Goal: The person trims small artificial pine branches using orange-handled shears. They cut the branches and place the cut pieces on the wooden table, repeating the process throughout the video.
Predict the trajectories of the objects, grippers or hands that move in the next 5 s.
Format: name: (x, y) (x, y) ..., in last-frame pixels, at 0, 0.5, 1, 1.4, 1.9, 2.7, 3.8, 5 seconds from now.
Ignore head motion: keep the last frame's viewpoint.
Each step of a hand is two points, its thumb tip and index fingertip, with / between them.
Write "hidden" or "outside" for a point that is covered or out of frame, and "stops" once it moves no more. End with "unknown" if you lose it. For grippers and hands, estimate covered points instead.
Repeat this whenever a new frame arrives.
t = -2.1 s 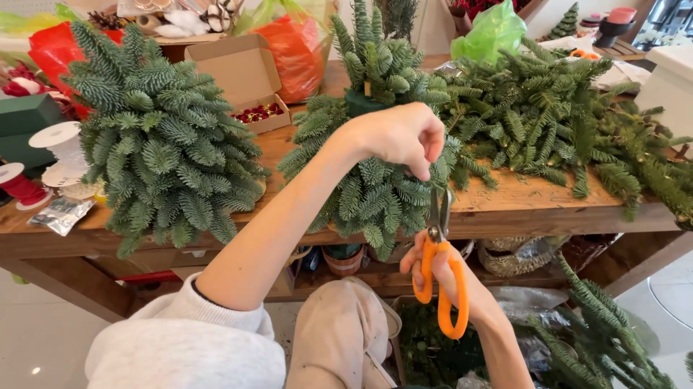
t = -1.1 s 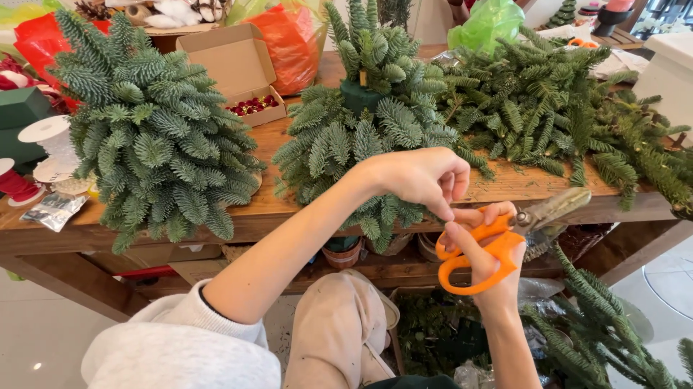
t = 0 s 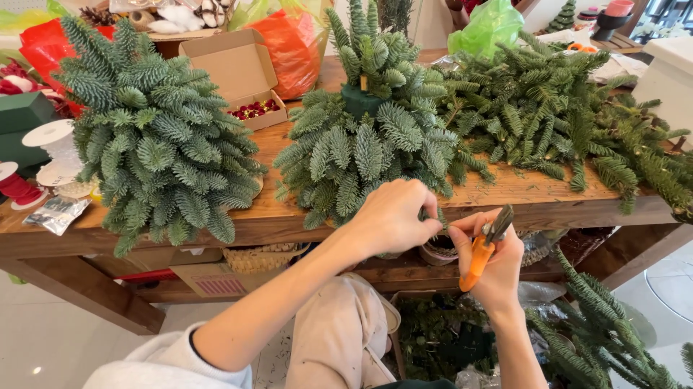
orange-handled shears: (484, 246) (503, 235) (498, 241) (512, 238) (488, 240) (508, 235) (496, 242) (513, 234)
tiny pine sprig: (442, 226) (431, 215) (440, 232) (431, 221) (436, 238) (432, 233) (433, 229) (321, 94)
left hand: (432, 225)/(436, 232) (426, 207)/(429, 210) (430, 230)/(433, 235) (420, 217)/(423, 219) (428, 235)/(432, 238) (426, 235)/(426, 237) (425, 227)/(426, 230) (332, 100)/(330, 96)
right hand: (453, 225)/(474, 236) (468, 218)/(488, 226) (450, 239)/(479, 238) (464, 241)/(491, 236) (440, 244)/(468, 236) (469, 224)/(497, 229) (446, 232)/(476, 236) (476, 226)/(495, 228)

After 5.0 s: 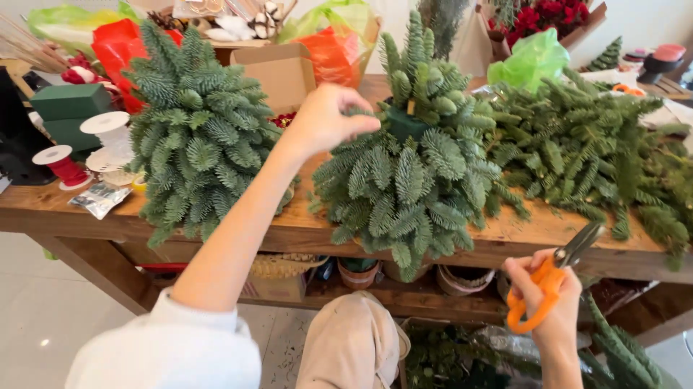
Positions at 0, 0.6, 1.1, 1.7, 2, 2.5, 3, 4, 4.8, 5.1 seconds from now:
tiny pine sprig: (370, 115) (388, 101) hidden hidden hidden hidden (370, 111) stops
left hand: (379, 121)/(377, 117) (392, 112)/(383, 99) (390, 112)/(383, 97) (389, 112)/(383, 91) (380, 105)/(383, 96) (384, 112)/(385, 100) (365, 57)/(361, 80) (376, 109)/(378, 101) (337, 86)/(340, 90) (340, 105)/(345, 99)
right hand: (510, 263)/(531, 267) (508, 264)/(526, 268) (508, 263)/(526, 269) (510, 264)/(527, 268) (510, 265)/(526, 268) (503, 266)/(518, 268) (509, 264)/(524, 268) (501, 265)/(516, 268) (516, 262)/(532, 268) (513, 262)/(527, 268)

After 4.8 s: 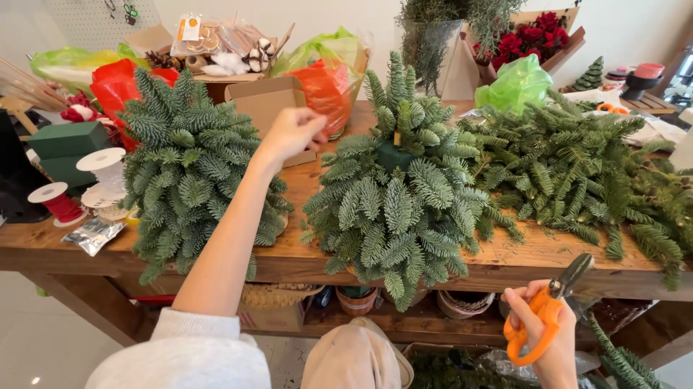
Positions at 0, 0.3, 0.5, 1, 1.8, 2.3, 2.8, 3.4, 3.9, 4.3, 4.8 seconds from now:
orange-handled shears: (547, 308) (543, 308) (557, 311) (576, 224) (508, 172) (560, 144) (575, 202) (547, 264) (538, 239) (620, 305) (580, 338)
short blue-green pine sprig: hidden hidden hidden hidden hidden hidden (511, 212) (501, 197) (498, 197) (514, 244) (480, 264)
left hand: (324, 122)/(328, 125) (327, 140)/(333, 134) (303, 155)/(311, 150) (297, 226)/(305, 231) (306, 238)/(306, 224) (302, 234)/(301, 227) (543, 245)/(506, 219) (519, 199)/(513, 200) (519, 200)/(517, 203) (536, 247)/(540, 260) (502, 269)/(502, 266)
right hand: (510, 290)/(526, 295) (507, 290)/(521, 296) (521, 294)/(532, 303) (554, 217)/(562, 223) (511, 180)/(506, 172) (542, 153)/(550, 144) (539, 224)/(549, 206) (565, 237)/(514, 266) (546, 210)/(519, 238) (597, 308)/(596, 314) (547, 363)/(561, 327)

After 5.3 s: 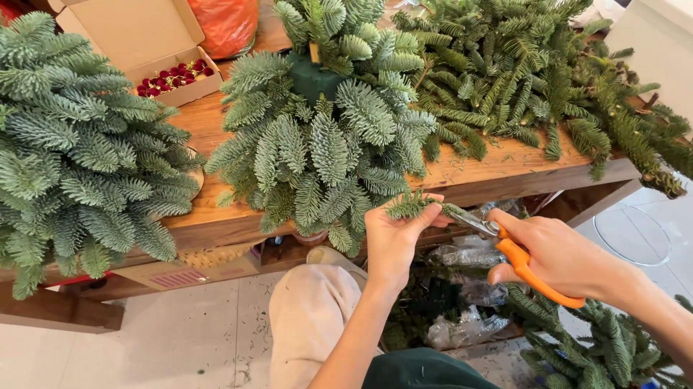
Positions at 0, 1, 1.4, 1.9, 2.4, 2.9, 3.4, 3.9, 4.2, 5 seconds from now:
orange-handled shears: (513, 251) (528, 259) (524, 256) (524, 259) (523, 261) (517, 253) (531, 229) (507, 199) (492, 177) (498, 163)
short blue-green pine sprig: (415, 206) (423, 201) (423, 201) (423, 201) (425, 199) (423, 197) (413, 191) (417, 203) (385, 190) hidden
left hand: (442, 207)/(440, 204) (446, 201)/(447, 192) (447, 204)/(447, 195) (447, 205)/(449, 197) (449, 203)/(449, 197) (447, 202)/(446, 197) (436, 192)/(435, 200) (440, 204)/(431, 176) (356, 144)/(377, 148) (289, 59)/(298, 55)
right hand: (484, 282)/(507, 248) (531, 260)/(513, 282) (532, 257)/(508, 278) (536, 260)/(515, 280) (529, 262)/(505, 280) (519, 251)/(514, 275) (514, 242)/(505, 245) (456, 205)/(486, 198) (434, 182)/(463, 175) (444, 166)/(465, 164)

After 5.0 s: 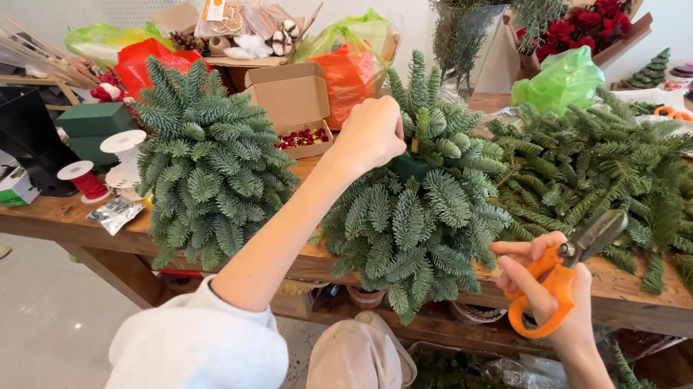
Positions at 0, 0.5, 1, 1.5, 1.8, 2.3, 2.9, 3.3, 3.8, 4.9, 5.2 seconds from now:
orange-handled shears: (563, 270) (568, 277) (565, 280) (563, 281) (568, 285) (577, 288) (600, 290) (612, 192) (596, 193) outside (631, 199)
left hand: (393, 147)/(401, 145) (391, 146)/(395, 132) (385, 149)/(396, 141) (389, 152)/(399, 143) (395, 153)/(397, 148) (369, 113)/(371, 117) (397, 146)/(390, 142) (357, 156)/(362, 154) (341, 179)/(347, 178) (520, 275)/(523, 285) (518, 288)/(519, 300)
right hand: (508, 259)/(529, 263) (517, 265)/(536, 268) (515, 268)/(535, 272) (514, 269)/(535, 273) (518, 271)/(539, 275) (532, 274)/(552, 278) (562, 273)/(580, 280) (583, 185)/(610, 169) (573, 191)/(588, 181) (640, 122)/(665, 119) (613, 199)/(623, 205)

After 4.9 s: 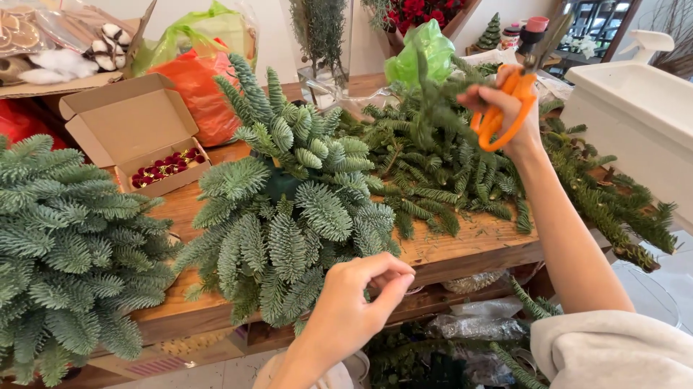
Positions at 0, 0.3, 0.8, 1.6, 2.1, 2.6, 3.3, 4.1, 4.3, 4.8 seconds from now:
orange-handled shears: (520, 86) (493, 158) (484, 157) (452, 191) (507, 179) (496, 248) (531, 258) (521, 250) (522, 268) (502, 282)
slender green pine branch: hidden hidden hidden hidden hidden (441, 221) (469, 269) hidden hidden hidden
small forked pine sprig: hidden hidden hidden hidden hidden hidden hidden (475, 221) (466, 241) (435, 246)
left hand: (410, 278)/(416, 286) (412, 290)/(416, 299) (431, 310)/(430, 320) (436, 324)/(436, 333) (443, 322)/(443, 333) (459, 239)/(443, 230) (473, 273)/(478, 280) (460, 302)/(461, 293) (433, 260)/(442, 251) (445, 268)/(421, 238)
right hand: (480, 92)/(497, 86) (480, 161)/(489, 165) (471, 157)/(479, 158) (452, 193)/(456, 195) (481, 174)/(491, 177) (472, 240)/(468, 245) (501, 246)/(498, 263) (491, 236)/(504, 235) (491, 248)/(510, 251) (460, 261)/(489, 265)

